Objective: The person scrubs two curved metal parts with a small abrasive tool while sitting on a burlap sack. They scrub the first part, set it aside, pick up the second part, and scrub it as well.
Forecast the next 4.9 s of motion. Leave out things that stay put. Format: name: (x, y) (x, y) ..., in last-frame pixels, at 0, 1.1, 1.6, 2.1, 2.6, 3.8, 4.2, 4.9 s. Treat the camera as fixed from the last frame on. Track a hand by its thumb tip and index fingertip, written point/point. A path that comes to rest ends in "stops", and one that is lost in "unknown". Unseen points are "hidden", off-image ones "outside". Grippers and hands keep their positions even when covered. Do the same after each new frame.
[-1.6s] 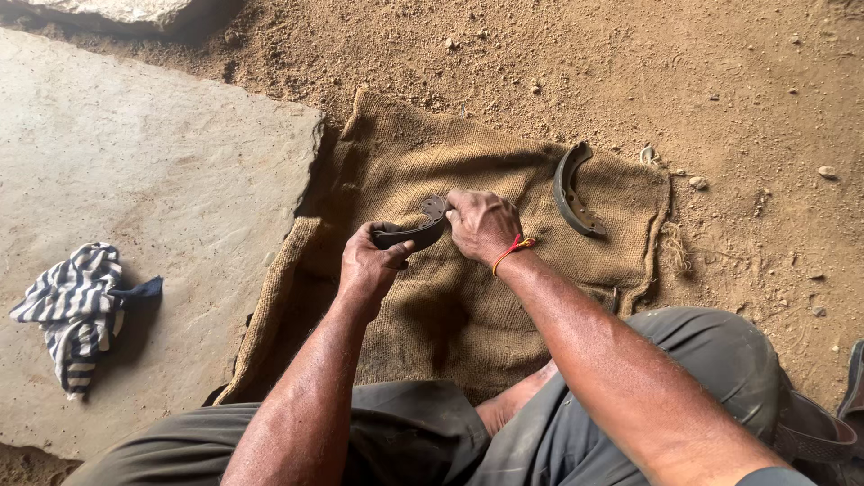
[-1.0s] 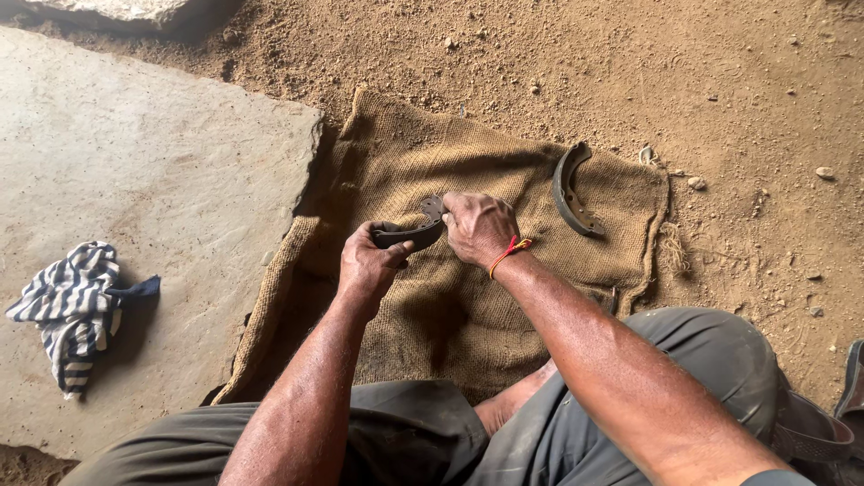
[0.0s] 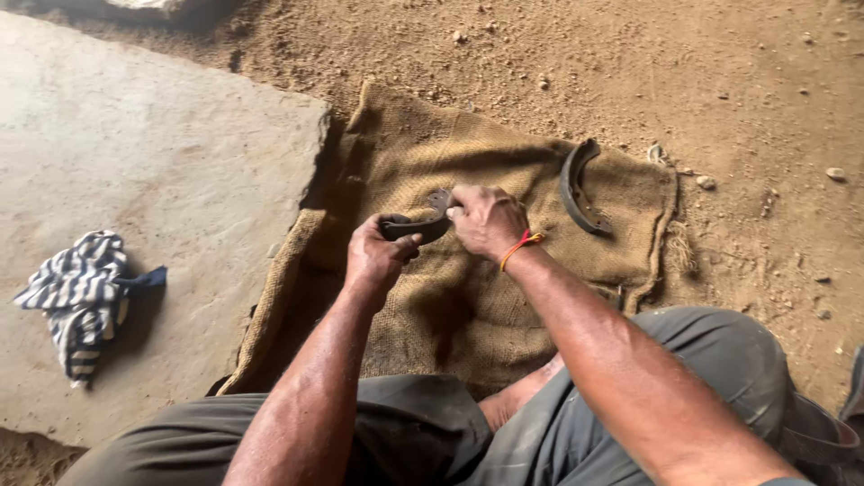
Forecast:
left hand: (417, 236)/(407, 223) (425, 236)/(414, 222) (412, 240)/(413, 226) (421, 238)/(411, 221) (419, 236)/(410, 219) (412, 259)/(386, 249) (417, 268)/(403, 251) (419, 266)/(415, 246)
right hand: (453, 207)/(454, 213) (439, 216)/(448, 223) (424, 226)/(426, 233) (453, 206)/(452, 210) (457, 207)/(459, 217) (460, 223)/(458, 223) (460, 205)/(463, 208) (456, 200)/(456, 205)

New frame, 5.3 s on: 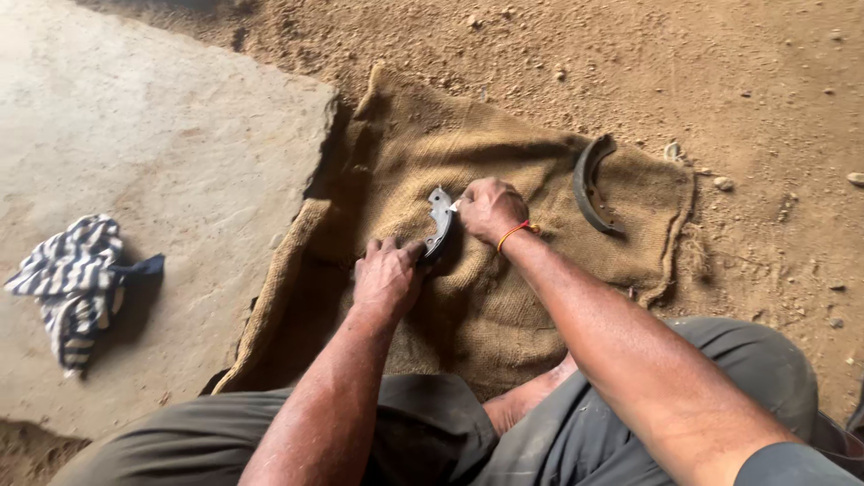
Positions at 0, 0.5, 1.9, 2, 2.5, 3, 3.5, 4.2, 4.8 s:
curved metal brake shoe: (440, 235) (438, 235) (436, 239) (439, 236) (438, 238) (438, 235) (438, 209) (428, 212) (429, 217)
small flat abrasive tool: (456, 205) (454, 213) (452, 225) (454, 224) (449, 233) (452, 227) (472, 192) (442, 194) (443, 205)
left hand: (428, 267)/(422, 248) (422, 268)/(422, 249) (427, 269)/(423, 248) (427, 266)/(422, 244) (428, 267)/(423, 247) (429, 266)/(421, 246) (428, 242)/(423, 222) (420, 261)/(417, 233) (422, 260)/(418, 234)
right hand: (466, 203)/(465, 209) (464, 212)/(462, 223) (464, 226)/(462, 233) (463, 223)/(459, 235) (460, 229)/(458, 237) (457, 224)/(459, 239) (477, 190)/(475, 199) (445, 191)/(447, 198) (450, 201)/(449, 211)

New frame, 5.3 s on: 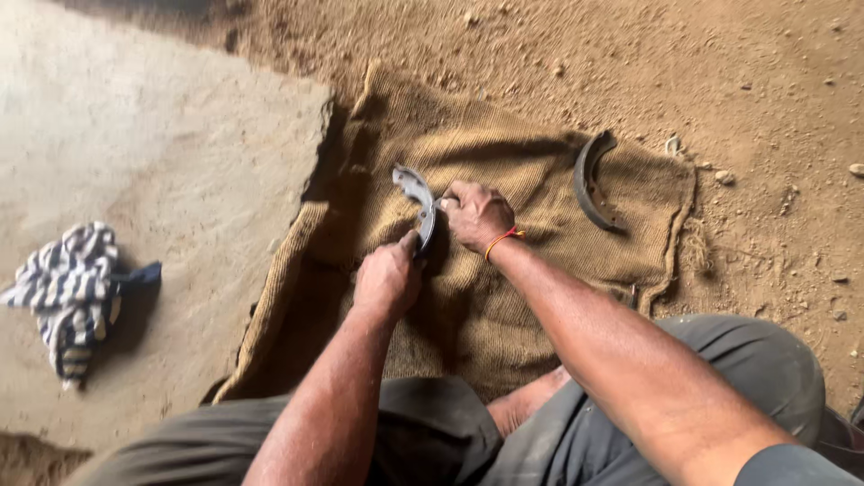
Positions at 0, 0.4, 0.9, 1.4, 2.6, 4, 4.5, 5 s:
small flat abrasive tool: (441, 203) (443, 214) (442, 215) (443, 221) (447, 214) (445, 229) (440, 243) (431, 253)
left hand: (422, 260)/(417, 235) (421, 263)/(417, 241) (422, 259)/(416, 233) (424, 263)/(416, 242) (423, 269)/(412, 244) (416, 273)/(413, 243) (413, 273)/(412, 242) (400, 271)/(411, 245)
right hand: (444, 201)/(447, 205) (451, 214)/(451, 222) (450, 214)/(449, 217) (449, 221)/(450, 228) (449, 212)/(452, 219) (448, 229)/(450, 238) (442, 242)/(444, 247) (433, 252)/(438, 257)

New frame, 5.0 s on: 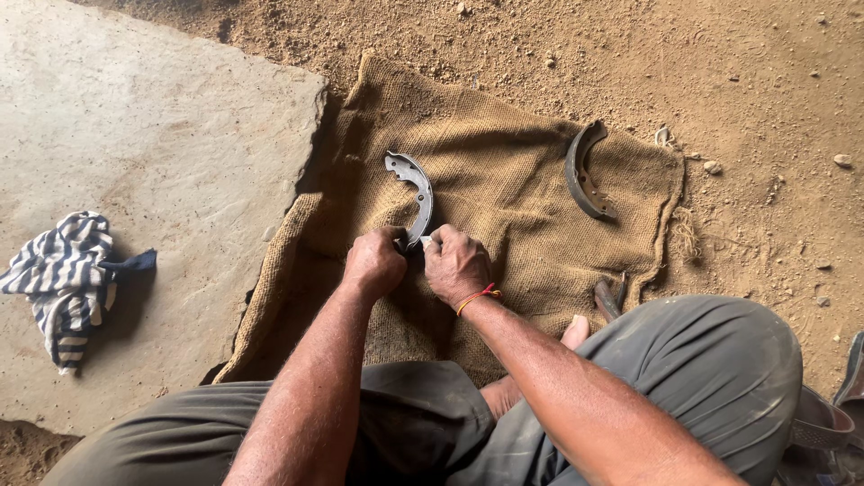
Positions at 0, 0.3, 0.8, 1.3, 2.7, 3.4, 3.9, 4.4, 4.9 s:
curved metal brake shoe: (427, 203) (427, 203) (429, 203) (427, 201) (439, 180) (433, 203) (430, 205) (429, 206) (431, 213)
small flat abrasive tool: (425, 240) (422, 244) (443, 217) (442, 215) (465, 176) (448, 181) (442, 189) (441, 192) (432, 204)
left hand: (395, 257)/(405, 232) (393, 258)/(404, 232) (402, 259)/(400, 232) (418, 255)/(402, 235) (425, 219)/(419, 202) (419, 235)/(412, 224) (418, 234)/(413, 230) (418, 236)/(416, 227) (424, 241)/(417, 233)
right hand: (427, 239)/(431, 244) (423, 244)/(429, 249) (444, 217)/(446, 220) (446, 219)/(441, 219) (462, 184)/(462, 174) (450, 183)/(451, 182) (443, 194)/(444, 192) (444, 196)/(446, 190) (449, 206)/(444, 210)

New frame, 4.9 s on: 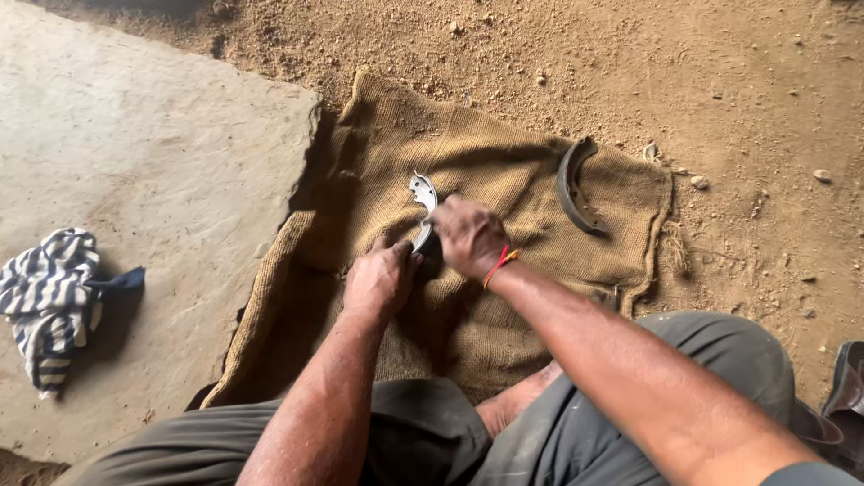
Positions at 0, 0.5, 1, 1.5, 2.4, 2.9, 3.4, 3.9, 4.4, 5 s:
curved metal brake shoe: (427, 229) (427, 227) (442, 210) (439, 231) stops
small flat abrasive tool: (428, 220) hidden hidden hidden hidden hidden hidden (434, 225) (449, 222) (449, 225)
left hand: (420, 257)/(413, 249) (415, 254)/(413, 244) (466, 245)/(452, 228) (557, 283)/(528, 275) (556, 262)/(519, 261) (558, 266)/(519, 262) (527, 265)/(514, 278) (422, 262)/(416, 264) stops
right hand: (445, 222)/(440, 226) (446, 221)/(446, 215) (475, 231)/(467, 224) (459, 213)/(450, 213) (465, 219)/(461, 205) (460, 216)/(465, 203) (455, 219)/(454, 213) (446, 232)/(443, 232) (452, 225)/(454, 223) (454, 227)/(455, 230)

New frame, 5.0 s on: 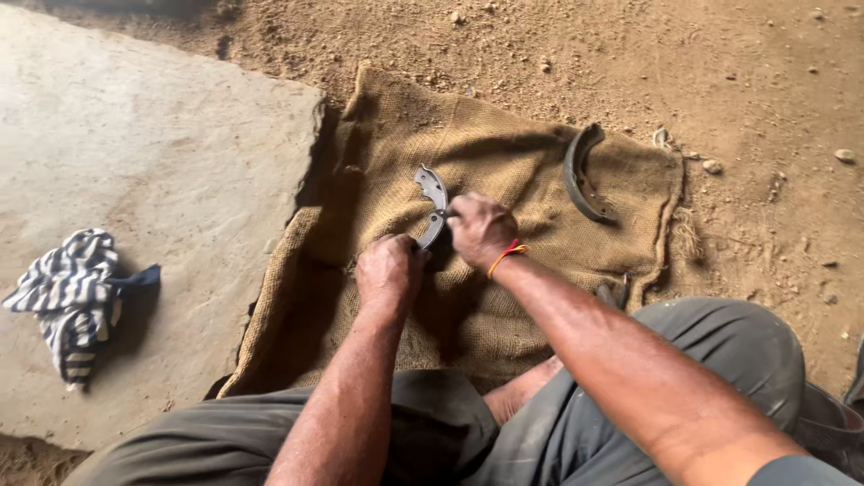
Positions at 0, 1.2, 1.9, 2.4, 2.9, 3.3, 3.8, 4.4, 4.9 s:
curved metal brake shoe: (437, 220) (453, 200) (403, 204) (407, 203) (409, 203) (411, 210) (399, 206) (405, 204) (409, 211)
small flat abrasive tool: (447, 216) (476, 154) (439, 170) (428, 182) (438, 172) (429, 180) (425, 177) (451, 152) (431, 202)
left hand: (424, 254)/(412, 251) (446, 205)/(456, 216) (371, 185)/(421, 204) (375, 182)/(416, 211) (375, 182)/(417, 209) (383, 187)/(423, 210) (369, 183)/(408, 204) (377, 185)/(409, 193) (380, 195)/(419, 206)
right hand: (453, 217)/(453, 221) (475, 153)/(464, 153) (453, 161)/(446, 151) (436, 184)/(433, 183) (444, 171)/(442, 173) (433, 177)/(428, 176) (428, 179)/(422, 179) (455, 153)/(450, 146) (438, 202)/(441, 207)

